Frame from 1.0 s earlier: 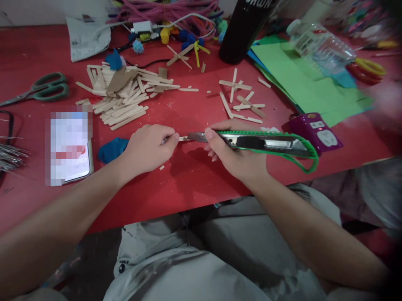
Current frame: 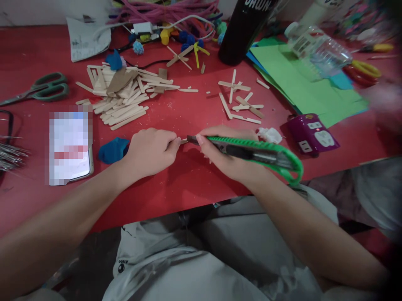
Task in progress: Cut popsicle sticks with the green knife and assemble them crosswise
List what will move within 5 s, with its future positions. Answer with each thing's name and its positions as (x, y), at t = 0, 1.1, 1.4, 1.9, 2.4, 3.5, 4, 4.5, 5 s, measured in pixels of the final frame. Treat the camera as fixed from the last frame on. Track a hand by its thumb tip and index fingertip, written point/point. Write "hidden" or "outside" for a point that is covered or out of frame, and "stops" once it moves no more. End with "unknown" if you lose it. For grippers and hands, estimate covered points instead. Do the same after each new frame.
green utility knife: (245, 151) (245, 151) (244, 152) (246, 143) (242, 155) (246, 142) (239, 158) (240, 154) (242, 151)

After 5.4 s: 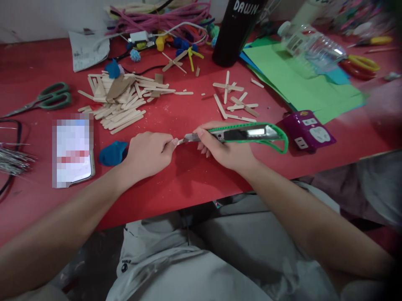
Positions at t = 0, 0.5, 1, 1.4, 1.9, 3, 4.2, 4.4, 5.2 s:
green utility knife: (237, 135) (220, 177) (237, 132) (238, 135) (233, 150) (238, 145) (235, 148) (235, 149) (234, 155)
wooden popsicle stick: (180, 141) (182, 141) (180, 142) (180, 141) (180, 141) (178, 141) (176, 149) stops
left hand: (175, 141)/(166, 155) (175, 142)/(166, 155) (175, 141)/(166, 155) (175, 141)/(166, 154) (174, 140)/(167, 153) (176, 129)/(164, 145) (176, 136)/(165, 147) stops
right hand: (197, 134)/(194, 144) (190, 146)/(186, 147) (199, 132)/(195, 139) (196, 137)/(193, 144) (195, 139)/(191, 142) (196, 135)/(192, 141) (194, 139)/(189, 146) (194, 140)/(189, 147) (192, 144)/(188, 154)

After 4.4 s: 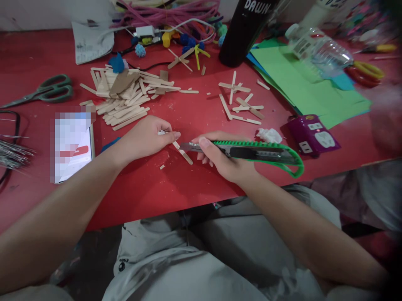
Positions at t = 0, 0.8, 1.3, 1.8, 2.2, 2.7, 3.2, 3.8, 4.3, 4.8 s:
green utility knife: (241, 150) (240, 156) (237, 171) (237, 150) (236, 156) (220, 195) (236, 154) (229, 179) (241, 158) (242, 155)
right hand: (200, 139)/(193, 146) (197, 143)/(193, 153) (194, 157)/(187, 160) (193, 148)/(189, 154) (191, 152)/(188, 161) (186, 164)/(185, 171) (190, 154)/(190, 164) (188, 161)/(187, 170) (197, 146)/(191, 153) (197, 144)/(190, 149)

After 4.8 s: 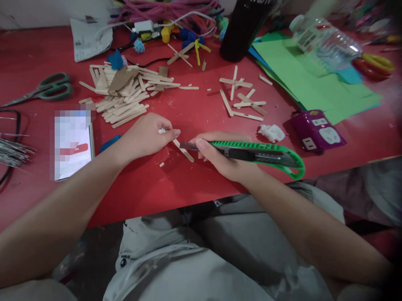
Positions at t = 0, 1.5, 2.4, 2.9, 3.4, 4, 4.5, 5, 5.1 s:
green utility knife: (242, 151) (235, 166) (242, 145) (238, 161) (236, 164) (237, 163) (232, 169) (227, 180) (232, 169)
right hand: (196, 140)/(189, 146) (192, 157)/(187, 160) (196, 144)/(200, 152) (194, 157)/(200, 166) (192, 154)/(204, 169) (191, 155)/(205, 171) (191, 155)/(204, 169) stops

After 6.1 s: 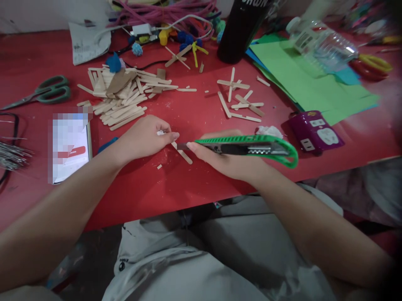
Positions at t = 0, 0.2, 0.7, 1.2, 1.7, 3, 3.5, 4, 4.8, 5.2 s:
green utility knife: (237, 146) (239, 139) (239, 135) (238, 148) (239, 153) (236, 175) (235, 155) (234, 161) (276, 130) (214, 139)
wooden popsicle stick: (178, 149) (178, 148) (178, 148) (177, 148) (178, 149) (177, 149) (177, 149) (176, 147) (176, 142) (180, 134)
left hand: (178, 135)/(166, 146) (177, 136)/(167, 146) (178, 135)/(167, 146) (179, 135)/(166, 146) (179, 135)/(168, 146) (179, 136)/(168, 146) (179, 135)/(167, 146) (180, 134)/(166, 146) (176, 129)/(161, 140) (173, 120)/(162, 138)
right hand: (190, 148)/(207, 162) (200, 134)/(213, 159) (195, 135)/(205, 146) (206, 142)/(204, 148) (218, 143)/(205, 150) (210, 154)/(207, 168) (207, 153)/(210, 169) (205, 154)/(208, 169) (222, 160)/(215, 144) (217, 146)/(198, 133)

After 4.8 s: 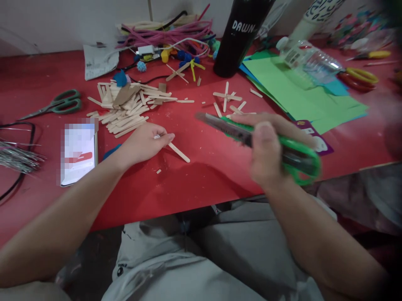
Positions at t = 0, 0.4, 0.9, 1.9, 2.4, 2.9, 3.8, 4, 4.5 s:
green utility knife: (258, 140) (209, 147) (201, 134) stops
wooden popsicle stick: (175, 149) (178, 143) (184, 145) (179, 154) (180, 156) stops
left hand: (175, 137)/(161, 148) (172, 130)/(162, 146) (175, 140)/(170, 146) (173, 154)/(172, 166) (173, 158)/(164, 171) (176, 155)/(164, 172) (176, 154)/(172, 171) stops
right hand: (214, 166)/(208, 152) (212, 153)/(195, 141) (217, 132)/(201, 130) (189, 152)/(182, 160) (191, 158)/(184, 165) (189, 158)/(184, 167) (190, 158)/(183, 167) (189, 158)/(180, 165) (189, 158)/(184, 168)

